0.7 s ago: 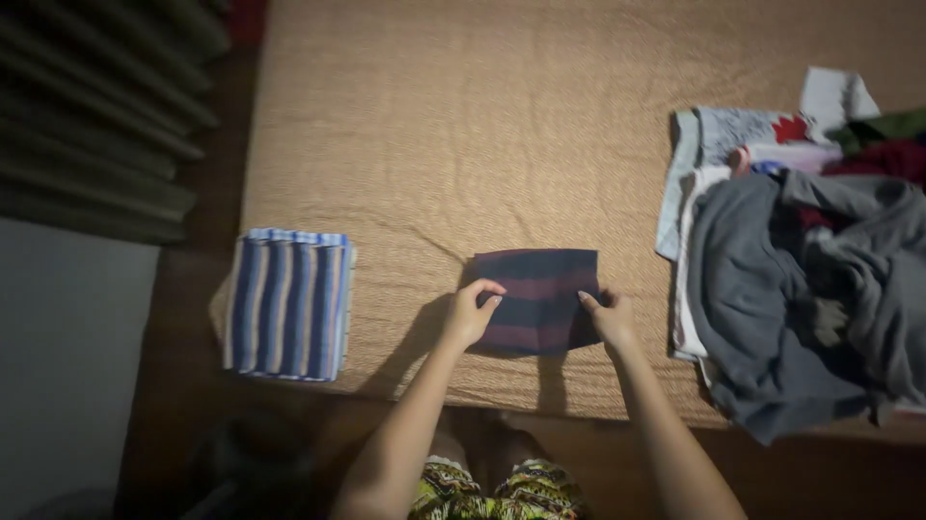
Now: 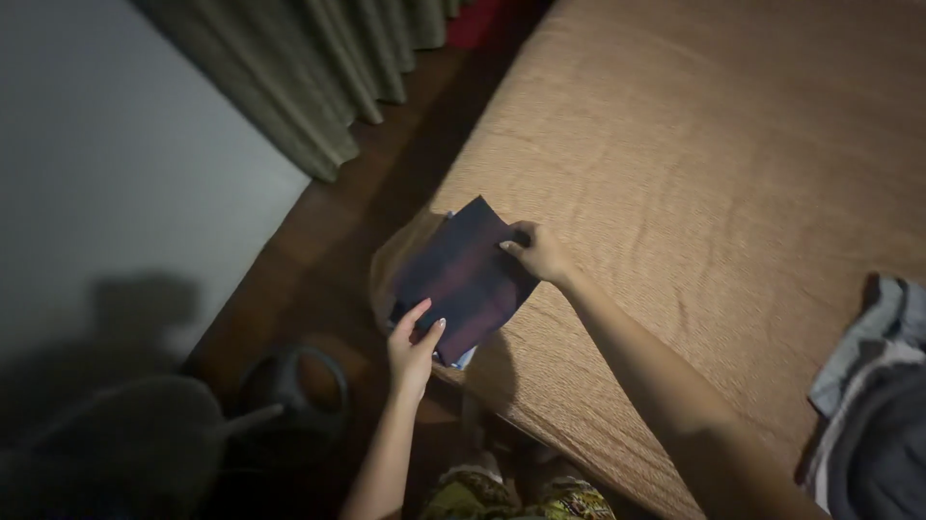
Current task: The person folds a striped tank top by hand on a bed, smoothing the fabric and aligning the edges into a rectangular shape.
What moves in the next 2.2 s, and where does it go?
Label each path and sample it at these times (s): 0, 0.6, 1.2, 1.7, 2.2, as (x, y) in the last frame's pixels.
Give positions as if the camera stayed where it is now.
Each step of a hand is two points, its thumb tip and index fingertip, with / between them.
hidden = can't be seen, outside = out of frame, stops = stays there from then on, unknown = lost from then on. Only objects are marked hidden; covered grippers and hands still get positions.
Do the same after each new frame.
folded navy and maroon striped tank top: (464, 280) (449, 257) (456, 258) (457, 251) (453, 258)
left hand: (443, 322)/(433, 300) (449, 298)/(433, 286) (462, 310)/(439, 293) (470, 309)/(439, 280) (480, 318)/(471, 281)
right hand: (503, 246)/(507, 235) (477, 214)/(478, 203) (508, 227)/(507, 220) (524, 240)/(524, 214) (542, 298)/(542, 273)

